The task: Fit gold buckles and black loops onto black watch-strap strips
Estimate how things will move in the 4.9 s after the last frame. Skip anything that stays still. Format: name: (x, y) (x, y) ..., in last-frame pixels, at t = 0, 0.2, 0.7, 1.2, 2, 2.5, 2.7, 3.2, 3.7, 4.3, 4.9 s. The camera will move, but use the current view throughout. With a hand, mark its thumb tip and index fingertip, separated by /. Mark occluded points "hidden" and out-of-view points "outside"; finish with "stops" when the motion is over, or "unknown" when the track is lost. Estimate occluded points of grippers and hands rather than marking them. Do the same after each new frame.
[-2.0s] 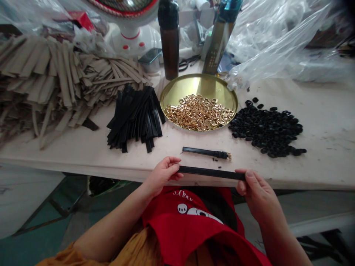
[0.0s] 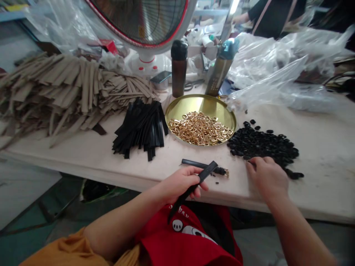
black watch-strap strip: (192, 189) (191, 191) (200, 183) (198, 183) (207, 181) (198, 173) (189, 158) (180, 164) (190, 169) (193, 172) (193, 179)
black keeper loop: hidden (246, 167) (229, 171) (218, 178) (211, 180) (200, 173) hidden hidden hidden hidden hidden
gold buckle: hidden hidden hidden hidden hidden hidden hidden (214, 136) (204, 175) (204, 170) (208, 168)
left hand: (201, 181)/(208, 175) (201, 185)/(210, 178) (207, 183)/(210, 184) (202, 185)/(201, 193) (208, 184)/(208, 190) (197, 175)/(201, 161) (191, 160)/(194, 153) (185, 164)/(188, 164) (204, 173)/(201, 171) (201, 175)/(199, 174) (198, 180)/(201, 184)
right hand: (248, 163)/(251, 163) (246, 167)/(245, 164) (231, 172)/(228, 171) (221, 180)/(221, 173) (213, 183)/(211, 178) (199, 174)/(197, 173) (204, 153)/(201, 156) (213, 140)/(213, 143) (206, 176)/(203, 179) (201, 176)/(200, 170) (210, 166)/(208, 159)

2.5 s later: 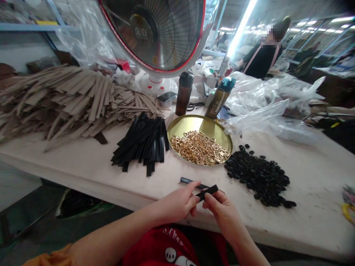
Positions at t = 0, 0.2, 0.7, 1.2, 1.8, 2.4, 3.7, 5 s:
black watch-strap strip: (201, 195) (192, 178) (183, 184) (194, 191) (196, 193) (196, 201) (201, 203) (205, 203)
gold buckle: hidden hidden (215, 157) (208, 198) (206, 192) (211, 190) hidden (202, 207)
left hand: (200, 197)/(203, 182) (195, 180)/(197, 173) (189, 184)/(191, 184) (209, 196)/(205, 193) (204, 197)/(202, 196) (201, 203)/(204, 207) (200, 210)/(205, 213) (205, 210)/(201, 215)
right hand: (202, 196)/(198, 194) (206, 174)/(203, 177) (214, 161)/(214, 164) (211, 199)/(207, 202) (203, 198)/(202, 191) (213, 188)/(210, 181) (206, 195)/(204, 188) (213, 202)/(208, 208)

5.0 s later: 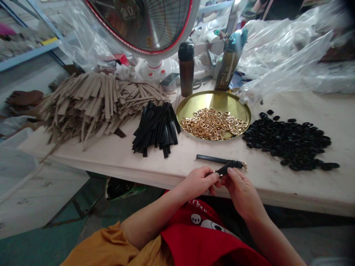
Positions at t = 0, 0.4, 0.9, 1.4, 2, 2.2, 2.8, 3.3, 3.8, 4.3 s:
black watch-strap strip: (221, 171) (219, 173) (219, 176) (227, 176) (225, 170) (229, 159) (226, 170) (225, 174) (222, 176) (218, 183)
gold buckle: (219, 174) (218, 176) (217, 178) hidden hidden hidden hidden (224, 172) (222, 172) (231, 181)
black keeper loop: hidden hidden hidden hidden (278, 150) (255, 156) (236, 170) (233, 171) (228, 177) (227, 185)
left hand: (221, 176)/(218, 181) (218, 177)/(215, 185) (217, 179)/(214, 186) (229, 178)/(221, 179) (229, 170)/(229, 174) (231, 160)/(231, 164) (229, 171)/(229, 177) (229, 178)/(233, 170) (224, 178)/(221, 167) (224, 189)/(220, 186)
right hand: (229, 169)/(225, 176) (221, 179)/(222, 182) (220, 179)/(220, 180) (230, 181)/(226, 180) (272, 149)/(272, 150) (261, 155)/(252, 158) (242, 168)/(231, 166) (236, 169)/(233, 169) (232, 174)/(226, 172) (230, 184)/(227, 183)

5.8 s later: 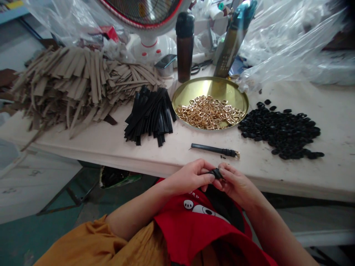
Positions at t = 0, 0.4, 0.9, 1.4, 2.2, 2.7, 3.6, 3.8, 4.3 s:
black watch-strap strip: (212, 173) (214, 176) (214, 180) (214, 187) (215, 189) (214, 188) stops
black keeper loop: (217, 174) (217, 177) (216, 181) hidden hidden hidden (217, 191) (216, 192) (217, 189)
left hand: (219, 178)/(217, 174) (218, 178)/(218, 175) (217, 183)/(216, 178) (214, 190)/(209, 198) (213, 192)/(211, 198) (213, 191)/(208, 198) (212, 194)/(209, 200) (213, 194)/(210, 201) (212, 193)/(208, 196)
right hand: (220, 170)/(222, 174) (221, 174)/(222, 176) (218, 180)/(221, 181) (218, 188)/(220, 191) (218, 190)/(222, 194) (217, 191)/(219, 193) (219, 192)/(214, 184) (219, 190)/(214, 185) (218, 183)/(215, 180)

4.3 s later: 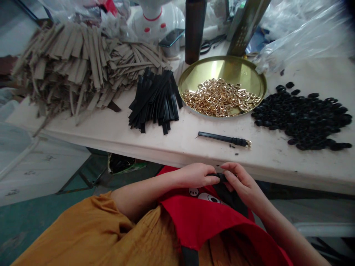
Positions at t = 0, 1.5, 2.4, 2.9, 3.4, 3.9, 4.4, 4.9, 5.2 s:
black watch-strap strip: (218, 176) (230, 132) (219, 127) stops
black keeper loop: (222, 177) (238, 134) (237, 132) stops
black watch-strap strip: hidden hidden hidden (136, 69) (231, 179) (249, 156) (216, 158) (211, 159) (218, 156)
left hand: (219, 181)/(214, 184) (235, 132)/(227, 129) (140, 98)/(137, 97) (141, 74)/(140, 78) (238, 169)/(246, 171) (231, 170)/(232, 167) (239, 151)/(239, 156) (229, 153)/(230, 157) (231, 154)/(231, 159)
right hand: (225, 172)/(221, 169) (242, 134)/(238, 132) unknown

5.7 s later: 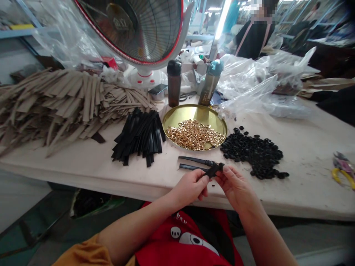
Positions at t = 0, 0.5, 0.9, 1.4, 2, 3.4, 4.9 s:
black watch-strap strip: (201, 178) (199, 184) (198, 190) (208, 189) (202, 185) (186, 159) (194, 181)
black keeper loop: (221, 167) (214, 177) (206, 188) (211, 189) (208, 183) hidden hidden
gold buckle: hidden hidden hidden hidden hidden (194, 159) (193, 185)
left hand: (209, 179)/(209, 184) (204, 184)/(206, 191) (204, 191)/(201, 197) (208, 193)/(207, 201) (202, 187)/(200, 196) (193, 162)/(191, 163) (194, 184)/(192, 189)
right hand: (224, 168)/(224, 168) (217, 178)/(215, 171) (210, 189)/(207, 184) (212, 191)/(211, 186) (209, 183)/(209, 183) (193, 163)/(194, 159) (197, 179)/(199, 186)

